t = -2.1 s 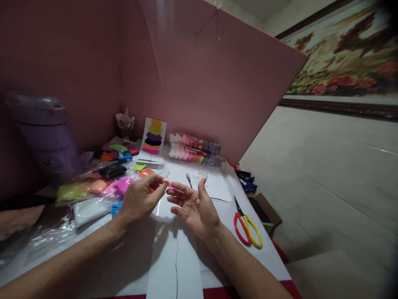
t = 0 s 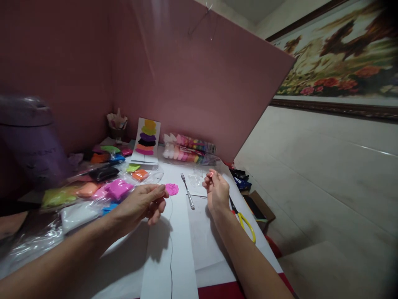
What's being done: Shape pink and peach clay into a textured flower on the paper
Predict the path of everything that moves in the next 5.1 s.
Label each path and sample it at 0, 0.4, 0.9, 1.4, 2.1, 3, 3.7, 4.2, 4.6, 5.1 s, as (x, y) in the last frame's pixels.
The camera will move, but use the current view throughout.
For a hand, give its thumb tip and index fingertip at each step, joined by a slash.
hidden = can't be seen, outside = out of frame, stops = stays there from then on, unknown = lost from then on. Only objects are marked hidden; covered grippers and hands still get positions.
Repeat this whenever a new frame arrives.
peach clay lump: (166, 194) (165, 193) (165, 205) (167, 202) (165, 201) (167, 196) (170, 199) (171, 195) (169, 196) (166, 198)
left hand: (169, 184)/(167, 197) (170, 187)/(171, 194) (176, 205)/(173, 206) (174, 198)/(177, 196) (173, 205)/(174, 195) (174, 198)/(170, 195) (172, 196)/(165, 200) (172, 192)/(166, 194) (170, 189)/(164, 195) (170, 188)/(163, 199)
right hand: (214, 167)/(211, 170) (207, 170)/(209, 174) (204, 171)/(204, 175) (204, 172)/(204, 171) (204, 173)/(206, 171) (175, 190)/(175, 191) (167, 202)/(168, 201) (174, 193)/(174, 193) (166, 201)/(168, 192) (168, 201)/(167, 199)

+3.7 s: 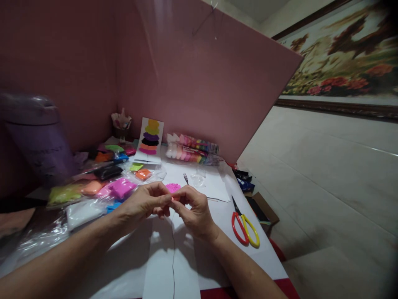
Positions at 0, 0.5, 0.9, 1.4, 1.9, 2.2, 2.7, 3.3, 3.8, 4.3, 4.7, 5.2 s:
peach clay lump: (173, 199) (174, 195) (172, 196) (168, 198) (171, 199) (168, 195) (165, 197) (169, 193) (171, 195) (167, 193) (168, 195) (163, 196)
left hand: (175, 196)/(168, 200) (175, 192)/(168, 194) (173, 189)/(166, 195) (172, 188)/(166, 199) (175, 195)/(170, 197) (175, 195)/(171, 195) (177, 199)/(172, 196) (172, 191)/(172, 188) (175, 191)/(170, 194) (172, 191)/(171, 189) (172, 192)/(171, 192) (168, 179)/(170, 199)
right hand: (170, 202)/(171, 201) (177, 193)/(177, 193) (169, 201)/(171, 192) (171, 201)/(169, 199) (173, 200)/(171, 198) (174, 199)/(171, 199) (173, 201)/(171, 204) (180, 187)/(183, 193) (170, 198)/(172, 195) (190, 181)/(189, 188) (188, 182)/(191, 188) (190, 178)/(184, 188)

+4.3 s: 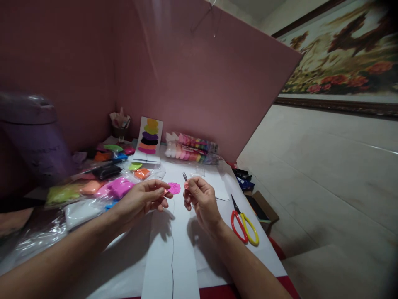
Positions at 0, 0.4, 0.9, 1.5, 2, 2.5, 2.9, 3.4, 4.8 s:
small peach clay piece: (186, 185) (185, 186) (185, 187) (182, 185) (184, 186) (179, 189) (181, 187) (167, 209) (170, 196)
small clear plastic bag: (158, 174) (158, 174) (158, 174) (158, 174) (158, 174) (158, 174) (159, 177) (172, 187) (169, 198)
left hand: (171, 190)/(169, 188) (170, 191)/(169, 191) (167, 178)/(169, 198) (152, 175)/(154, 173) (147, 183)/(151, 180) (151, 181)/(151, 180) (149, 177)/(151, 179) (156, 188)/(156, 188) (167, 192)/(167, 198)
right hand: (188, 180)/(187, 187) (186, 180)/(189, 187) (189, 177)/(183, 187) (185, 181)/(181, 183) (188, 180)/(185, 189) (180, 184)/(180, 191) (184, 181)/(180, 187) (161, 211)/(159, 207) (172, 198)/(170, 196)

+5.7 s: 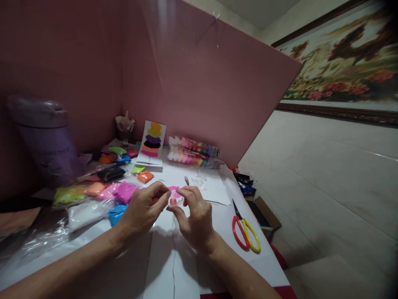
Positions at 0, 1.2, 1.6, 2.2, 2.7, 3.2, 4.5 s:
small peach clay piece: (174, 202) (176, 205) (175, 204) (172, 197) (174, 203) (170, 203) (148, 179)
small clear plastic bag: (175, 201) (176, 207) (175, 207) (173, 203) (174, 205) (173, 206) (156, 175)
left hand: (171, 192)/(169, 200) (176, 198)/(176, 205) (174, 195)/(173, 202) (174, 188)/(171, 198) (178, 191)/(173, 199) (176, 190)/(169, 202) (153, 168)/(148, 175)
right hand: (172, 204)/(176, 191) (182, 197)/(182, 202) (181, 196)/(181, 200) (182, 191)/(181, 190) (182, 191)/(183, 198) (182, 190)/(179, 198) (190, 185)/(184, 192)

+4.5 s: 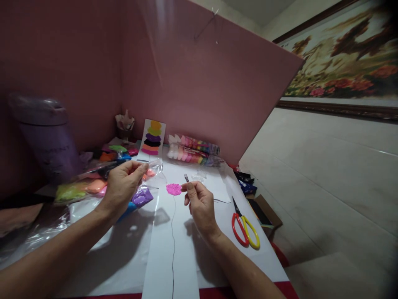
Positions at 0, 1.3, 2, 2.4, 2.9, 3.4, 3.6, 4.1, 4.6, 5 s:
small peach clay piece: (146, 176) (153, 178) (152, 195) hidden hidden hidden hidden hidden hidden hidden
small clear plastic bag: (154, 172) (155, 176) (156, 195) (153, 195) (152, 194) (153, 194) (152, 194) (153, 193) (153, 193) hidden
left hand: (151, 165)/(147, 171) (158, 169)/(151, 178) (154, 187)/(150, 193) (146, 191)/(146, 195) (144, 188)/(147, 187) (144, 193)/(148, 195) (144, 193)/(147, 197) (146, 189)/(148, 193) (154, 183)/(158, 182) (144, 194)/(151, 198)
right hand: (189, 182)/(182, 189) (186, 184)/(180, 193) (184, 185)/(180, 194) (183, 185)/(179, 195) stops

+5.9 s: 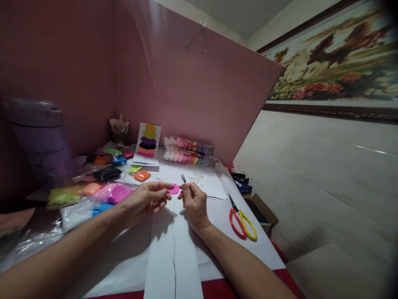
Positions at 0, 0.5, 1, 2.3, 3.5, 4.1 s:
right hand: (184, 184)/(180, 190) (181, 185)/(178, 191) (181, 186)/(178, 193) (180, 187)/(177, 194) (178, 190)/(176, 190) (171, 197)/(172, 191)

